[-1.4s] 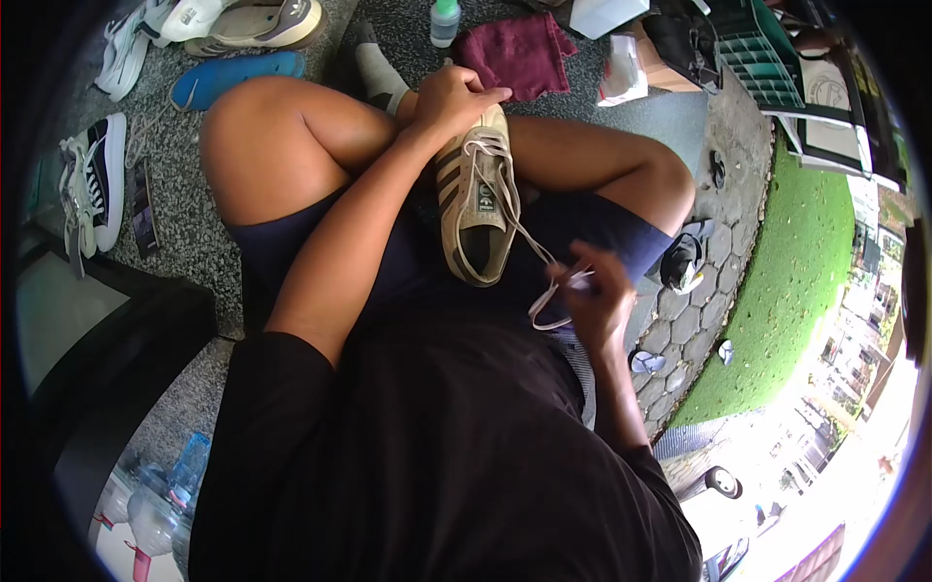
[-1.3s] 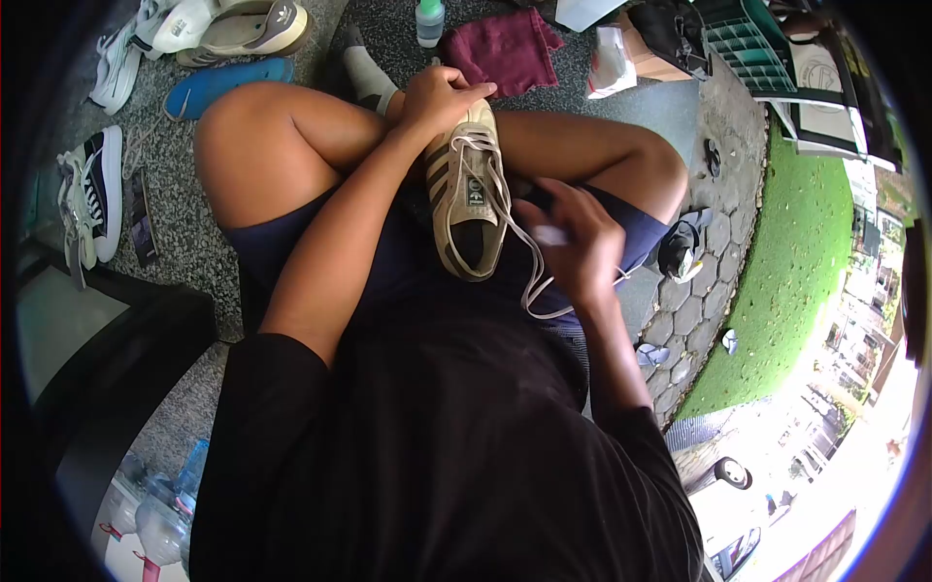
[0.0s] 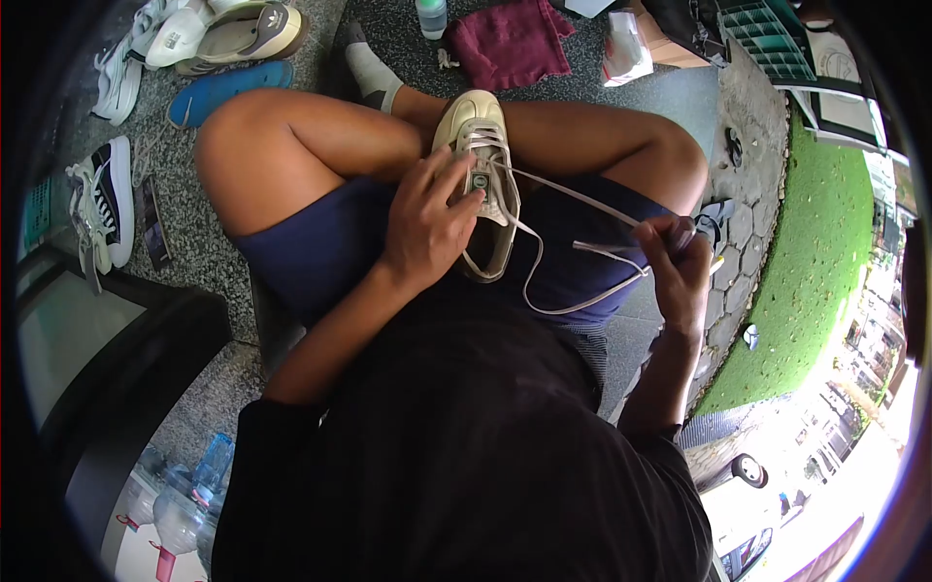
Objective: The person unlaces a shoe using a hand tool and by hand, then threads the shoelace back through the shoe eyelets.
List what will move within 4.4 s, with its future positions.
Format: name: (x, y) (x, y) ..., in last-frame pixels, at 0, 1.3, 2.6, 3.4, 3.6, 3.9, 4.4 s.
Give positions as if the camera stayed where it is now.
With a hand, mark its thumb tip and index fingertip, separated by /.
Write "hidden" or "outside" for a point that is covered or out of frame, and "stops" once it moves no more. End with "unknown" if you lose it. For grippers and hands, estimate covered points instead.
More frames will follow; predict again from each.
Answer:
beige striped sneaker: (479, 178) (483, 225) (467, 231) (467, 235) stops
off-white shoelace: (561, 189) (579, 240) (582, 251) (578, 252) (560, 235) (514, 251) (494, 254)
dark-handled screwdriver with red collar: (679, 237) (742, 286) (821, 336) (859, 329) (817, 306) (589, 261) (528, 251)
left hand: (468, 213)/(480, 178) (469, 181)/(470, 193) (473, 214)/(512, 205) (466, 235)/(504, 233) (472, 244)/(504, 240) (470, 255)/(499, 248) (470, 259)/(491, 243)
right hand: (639, 229)/(636, 232) (723, 275)/(719, 283) (827, 333)/(813, 348) (858, 346)/(863, 326) (785, 301)/(798, 250) (523, 262)/(523, 256) (504, 257)/(514, 247)

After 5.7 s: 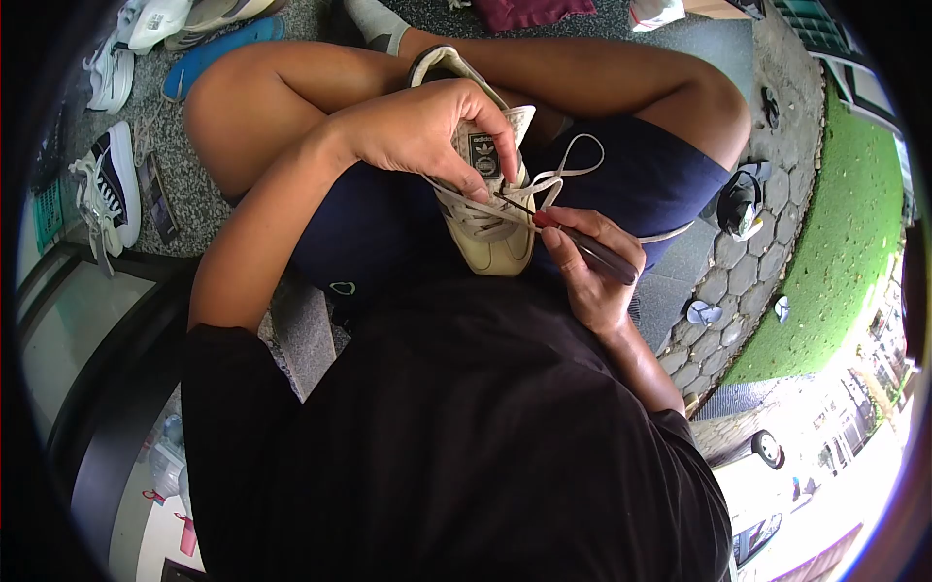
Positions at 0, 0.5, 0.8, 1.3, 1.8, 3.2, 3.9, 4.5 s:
off-white shoelace: (536, 186) (535, 186) (535, 183) (536, 181) (496, 202) (530, 212) (527, 184) (530, 192)
dark-handled screwdriver with red collar: (580, 242) (582, 249) (579, 240) (608, 226) (559, 207) (596, 247) (581, 244) (583, 245)
left hand: (484, 205)/(506, 184) (483, 198)/(503, 182) (481, 202)/(505, 183) (486, 198)/(504, 180) (483, 193)/(498, 179) (505, 189)/(511, 179) (499, 191)/(507, 181) (489, 188)/(488, 180)
right hand: (542, 232)/(548, 212) (545, 240)/(548, 223) (542, 235)/(543, 216) (570, 211)/(572, 193) (504, 198)/(532, 182) (584, 235)/(564, 214) (578, 235)/(557, 214) (581, 233)/(557, 217)

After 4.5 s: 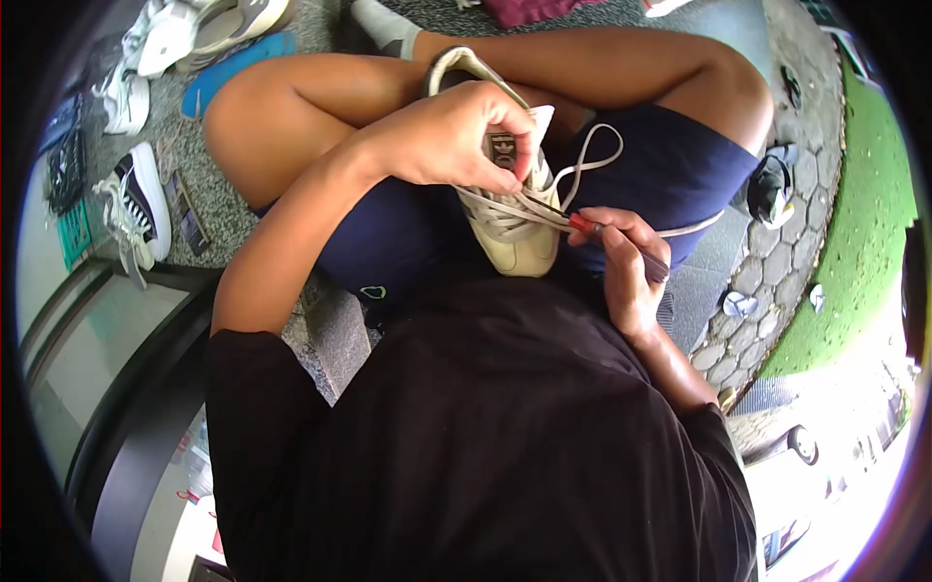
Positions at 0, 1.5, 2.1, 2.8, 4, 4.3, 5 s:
beige striped sneaker: (507, 186) (503, 180) (500, 181) (543, 146) (529, 102) (520, 94) (532, 117)
off-white shoelace: (553, 189) (551, 181) (556, 170) (574, 149) (602, 126) (574, 167) (552, 111)
dark-handled screwdriver with red collar: (612, 240) (597, 225) (591, 209) (695, 240) (861, 222) (720, 320) (589, 149)
left hand: (512, 187)/(510, 179) (496, 192)/(525, 181) (499, 194)/(539, 178) (544, 147)/(559, 82) (522, 116)/(499, 97) (509, 103)/(480, 84) (545, 135)/(536, 114)
right hand: (608, 228)/(583, 213) (586, 214)/(557, 202) (591, 193)/(552, 192) (678, 169)/(656, 162) (873, 260)/(863, 226) (710, 330)/(710, 329) (558, 137)/(570, 132)

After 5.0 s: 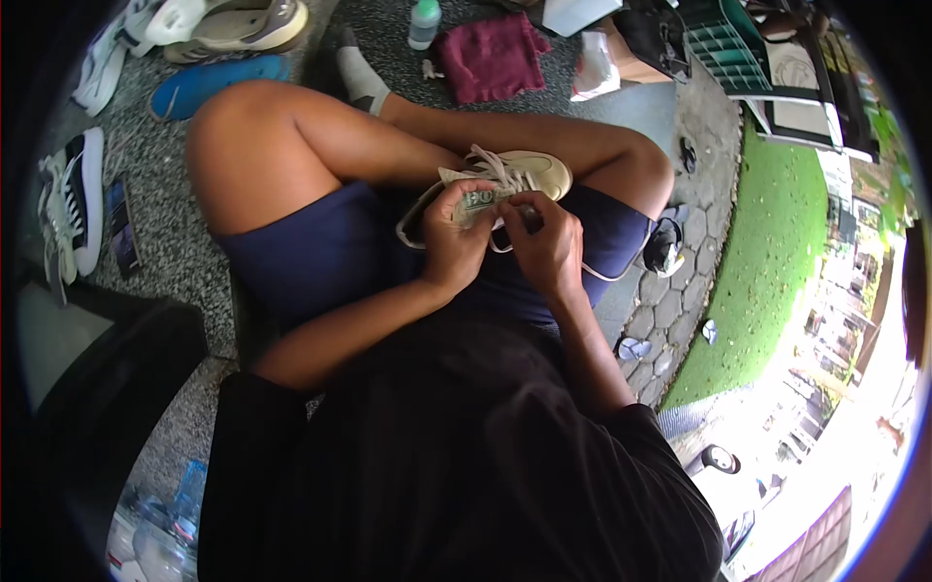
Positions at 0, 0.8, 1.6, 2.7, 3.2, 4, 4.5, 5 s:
beige striped sneaker: (489, 189) (466, 142) (479, 167) (478, 191) (498, 195) (484, 204) stops
off-white shoelace: (504, 186) (544, 201) (488, 150) (530, 178) (577, 172) (538, 165) (529, 157) (518, 151)
dark-handled screwdriver with red collar: (530, 218) hidden (529, 176) (601, 190) (688, 255) (592, 165) (562, 165) (550, 169)
left hand: (497, 205)/(493, 187) (502, 201)/(454, 141) (486, 236)/(468, 176) (444, 213)/(454, 164) (525, 134)/(524, 128) (491, 179)/(501, 175) (497, 187)/(486, 185) (499, 180)/(491, 177)
right hand: (507, 208)/(515, 204) (671, 331)/(676, 334) (501, 190)/(518, 177) (563, 187)/(562, 189) (656, 246)/(653, 254) (560, 163)/(551, 153) (522, 164)/(519, 161) (521, 159)/(514, 159)

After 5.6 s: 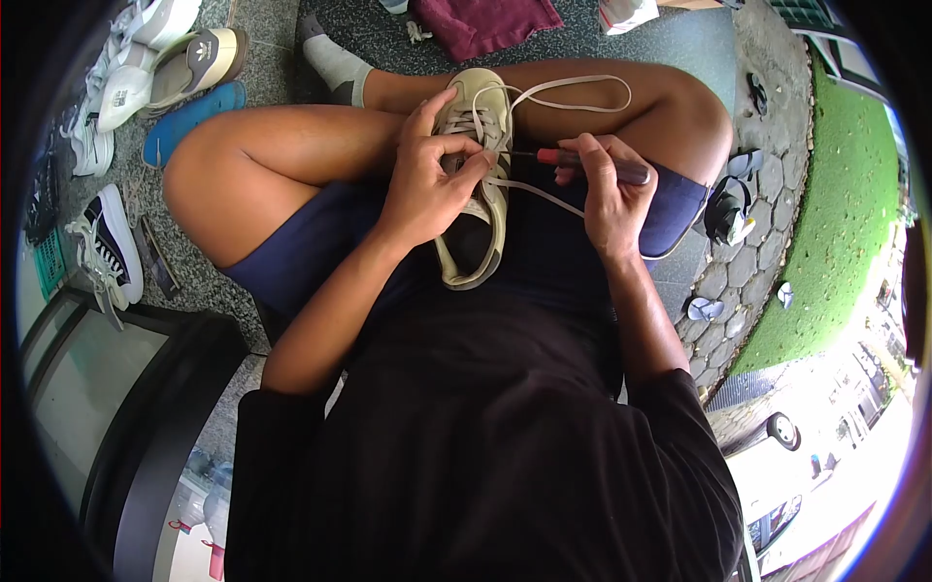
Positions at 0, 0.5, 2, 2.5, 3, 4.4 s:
dark-handled screwdriver with red collar: (590, 164) (574, 168) (582, 173) (559, 173) (584, 168) (574, 177)
left hand: (492, 160)/(483, 161) (489, 171)/(476, 170) (491, 182)/(477, 181) stops
right hand: (586, 133)/(559, 142) (552, 148)/(544, 156) (537, 152)/(517, 157) (518, 151)/(507, 161) (538, 147)/(518, 156) (532, 166)/(513, 167)

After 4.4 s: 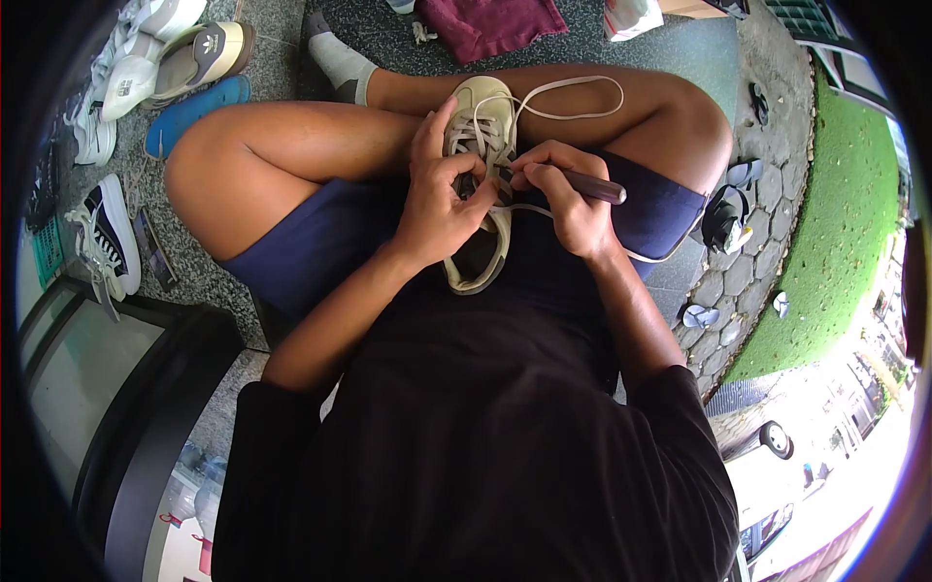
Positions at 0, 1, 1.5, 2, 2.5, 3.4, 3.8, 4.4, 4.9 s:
dark-handled screwdriver with red collar: (574, 182) (582, 173) (606, 173) (587, 172) (581, 186) (567, 203) (599, 205) (585, 190) (602, 184)
left hand: (492, 185)/(479, 185) (495, 188)/(480, 186) (493, 186)/(479, 182) (496, 188)/(482, 184) (487, 186)/(478, 183) (492, 166)/(495, 156) (498, 181)/(480, 180) (492, 184)/(480, 183) (489, 176)/(486, 174)
right hand: (533, 170)/(514, 171) (542, 137)/(520, 161) (570, 134)/(541, 156) (552, 134)/(526, 160) (544, 143)/(522, 166) (514, 190)/(526, 164) (586, 166)/(541, 165) (552, 151)/(519, 166) (575, 143)/(543, 163)

